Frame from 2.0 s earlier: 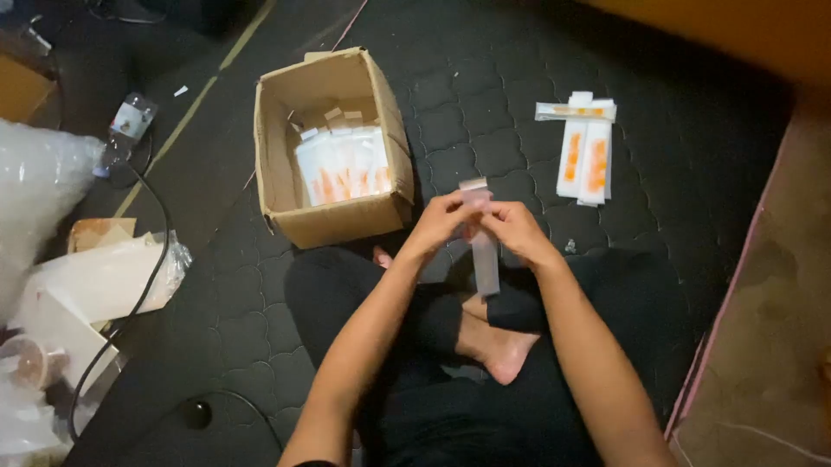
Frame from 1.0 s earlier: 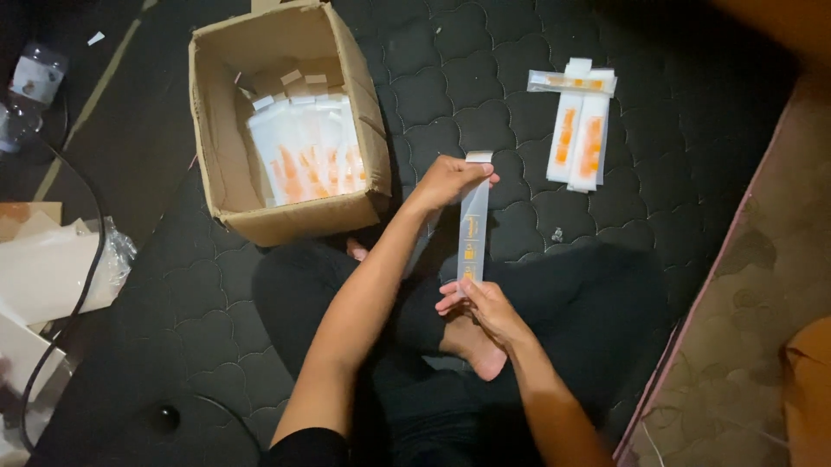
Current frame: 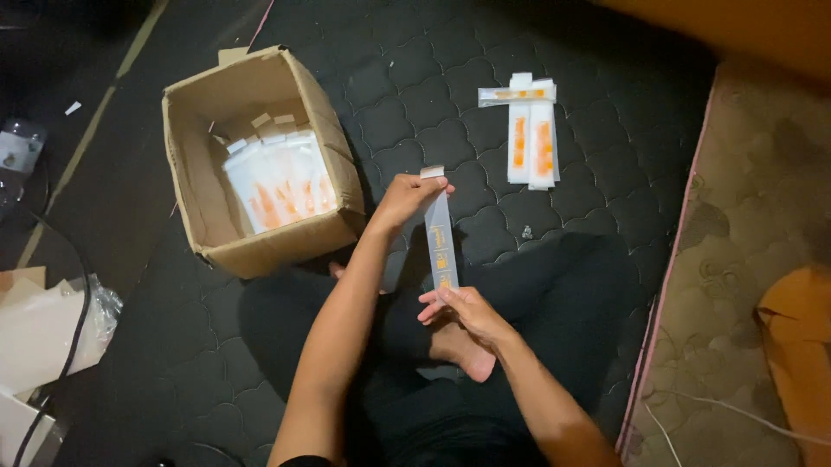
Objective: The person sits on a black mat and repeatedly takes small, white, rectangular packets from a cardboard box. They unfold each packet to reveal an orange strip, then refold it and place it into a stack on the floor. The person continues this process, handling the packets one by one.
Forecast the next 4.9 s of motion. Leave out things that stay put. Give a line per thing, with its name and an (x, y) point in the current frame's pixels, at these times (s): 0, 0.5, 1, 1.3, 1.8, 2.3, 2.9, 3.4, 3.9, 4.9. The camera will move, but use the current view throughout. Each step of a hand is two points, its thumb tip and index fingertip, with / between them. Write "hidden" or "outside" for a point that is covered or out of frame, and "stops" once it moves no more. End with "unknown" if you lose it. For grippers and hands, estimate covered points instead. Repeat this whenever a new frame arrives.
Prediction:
translucent packet with orange print: (440, 236) (459, 222) (472, 228) (466, 229) (463, 231) (459, 228) (455, 230) (449, 237) (453, 230) (444, 249)
left hand: (451, 181)/(448, 193) (400, 207)/(406, 205) (464, 247)/(469, 248) (433, 238)/(435, 248) (409, 241)/(411, 246) (406, 238)/(409, 242) (400, 231)/(401, 228) (401, 228)/(399, 213) (440, 242)/(446, 235) (447, 194)/(451, 203)
right hand: (443, 288)/(423, 297) (507, 232)/(498, 229) (474, 231)/(480, 230) (499, 222)/(503, 220) (508, 224)/(510, 221) (503, 223)/(505, 219) (495, 231)/(499, 228) (491, 243)/(494, 247) (475, 195)/(447, 218) (453, 292)/(436, 301)

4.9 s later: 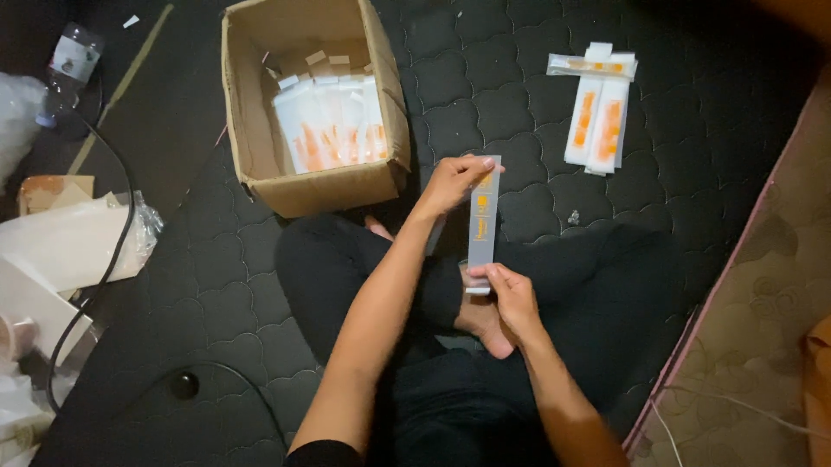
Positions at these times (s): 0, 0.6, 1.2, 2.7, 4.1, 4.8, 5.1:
translucent packet with orange print: (483, 223) (484, 225) (482, 225) (473, 192) (482, 178) (489, 181) (536, 157)
left hand: (497, 165)/(499, 176) (494, 164)/(497, 170) (492, 164)/(495, 172) (408, 211)/(409, 218) (456, 111)/(475, 106) (475, 122)/(475, 119) (540, 108)/(532, 109)
right hand: (485, 268)/(466, 274) (485, 271)/(466, 275) (471, 285)/(469, 278) (527, 188)/(527, 148) (493, 236)/(489, 229) (498, 244)/(496, 235) (532, 212)/(533, 214)

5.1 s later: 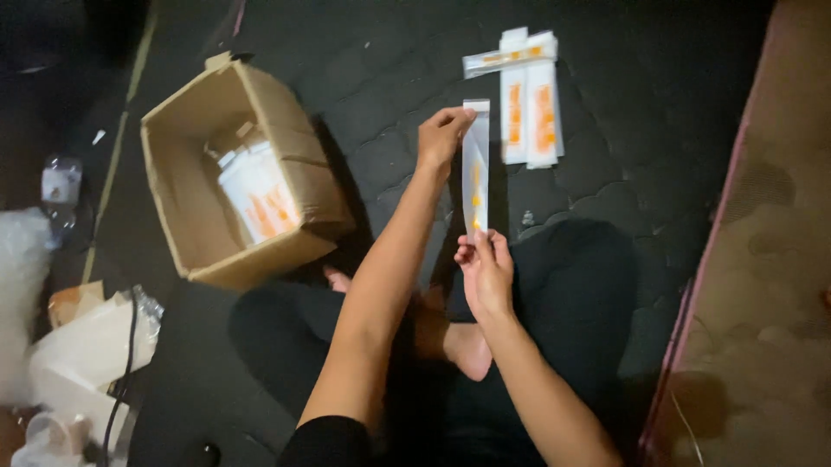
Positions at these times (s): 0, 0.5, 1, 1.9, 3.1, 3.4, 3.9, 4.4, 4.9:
translucent packet with orange print: (475, 171) (500, 152) (507, 132) (524, 120) stops
translucent packet with orange print: hidden hidden hidden hidden (262, 172) (240, 204) (419, 234) (446, 233) (427, 229)
left hand: (474, 116)/(468, 116) (496, 111)/(479, 123) (480, 95)/(485, 55) (416, 64)/(415, 35) (257, 175)/(252, 162) (224, 217)/(225, 215) (357, 234)/(349, 244) (402, 241)/(400, 242) (372, 239)/(372, 242)
right hand: (480, 231)/(483, 231) (502, 201)/(507, 205) (508, 184)/(508, 189) (450, 171)/(459, 167) (270, 172)/(274, 174) (269, 202)/(265, 182) (429, 278)/(431, 280) (450, 225)/(443, 221) (490, 209)/(490, 208)

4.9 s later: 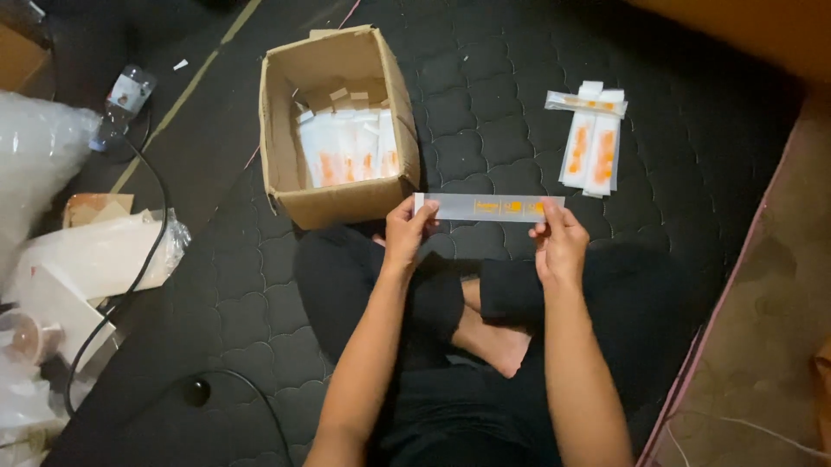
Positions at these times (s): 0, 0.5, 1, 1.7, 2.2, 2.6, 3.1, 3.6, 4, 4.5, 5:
translucent packet with orange print: (488, 208) (497, 201) (497, 203) (525, 220) (495, 212) (490, 232) (485, 236) (484, 236) (483, 236) (483, 232) (529, 221)
left hand: (436, 205)/(434, 209) (447, 194)/(446, 202) (445, 201)/(443, 206) (475, 259)/(477, 254) (495, 180)/(497, 181) (491, 170)/(491, 176) (487, 176)/(487, 182) (482, 177)/(482, 181) (482, 175)/(481, 178) (477, 173)/(478, 177) (456, 200)/(457, 196)
right hand: (549, 202)/(547, 203) (559, 201)/(559, 209) (557, 204)/(558, 207) (566, 184)/(562, 181) (501, 192)/(489, 195) (489, 244)/(477, 240) (485, 282)/(470, 277) (484, 280)/(469, 277) (482, 281)/(467, 278) (487, 277)/(471, 274) (579, 242)/(582, 237)

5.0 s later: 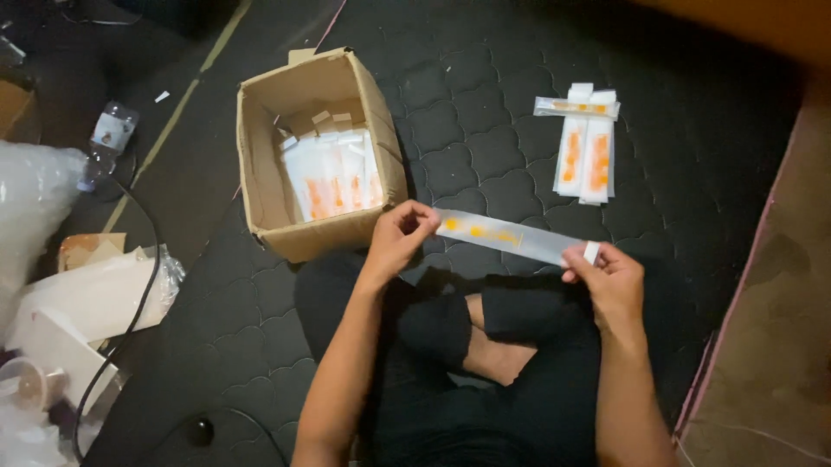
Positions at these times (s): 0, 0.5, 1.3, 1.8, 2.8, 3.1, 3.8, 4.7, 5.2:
translucent packet with orange print: (514, 239) (459, 225) (489, 219) (496, 220) (498, 221) (517, 237) (481, 241) (475, 249) (473, 249)
left hand: (436, 224)/(437, 218) (449, 225)/(448, 222) (432, 223)/(430, 224) (430, 225)/(430, 226) (430, 229)/(431, 229) (461, 270)/(469, 248) (488, 188)/(493, 204) (471, 194)/(481, 200) (464, 194)/(468, 210)
right hand: (570, 256)/(572, 250) (464, 224)/(461, 227) (498, 206)/(476, 196) (547, 205)/(526, 197) (550, 209)/(530, 200) (542, 197)/(522, 197) (478, 250)/(461, 254) (480, 291)/(462, 289) (484, 295)/(471, 298)

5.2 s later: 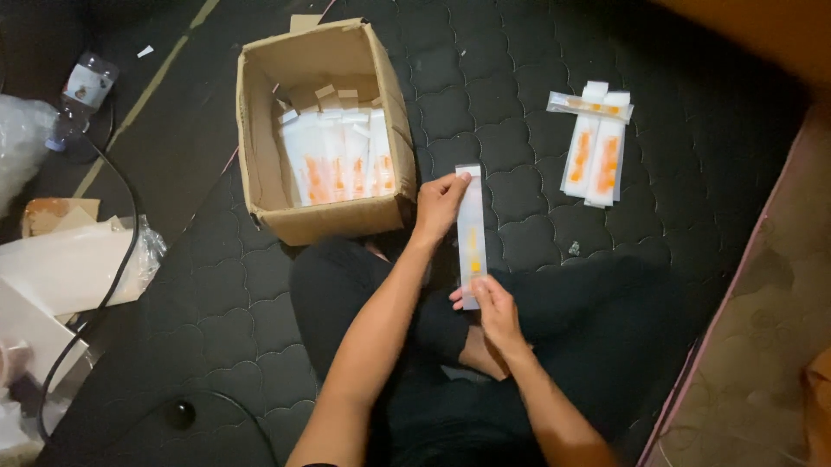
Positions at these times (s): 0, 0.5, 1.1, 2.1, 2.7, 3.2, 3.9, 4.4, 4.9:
translucent packet with orange print: (471, 236) (502, 251) (491, 233) (471, 242) (480, 244) (505, 231) (511, 231) (503, 214) (500, 212)
left hand: (467, 179)/(469, 196) (499, 227)/(497, 239) (480, 178)/(489, 194) (479, 183)/(480, 199) (485, 186)/(479, 206) (458, 190)/(458, 190) (460, 225)/(462, 225) (436, 217)/(438, 215) (435, 214)/(436, 213)
right hand: (478, 283)/(464, 286) (511, 244)/(490, 252) (488, 205)/(482, 191) (463, 298)/(455, 286) (476, 302)/(467, 291) (546, 274)/(557, 261) (468, 219)/(453, 207) (550, 200)/(531, 192) (551, 200)/(533, 192)

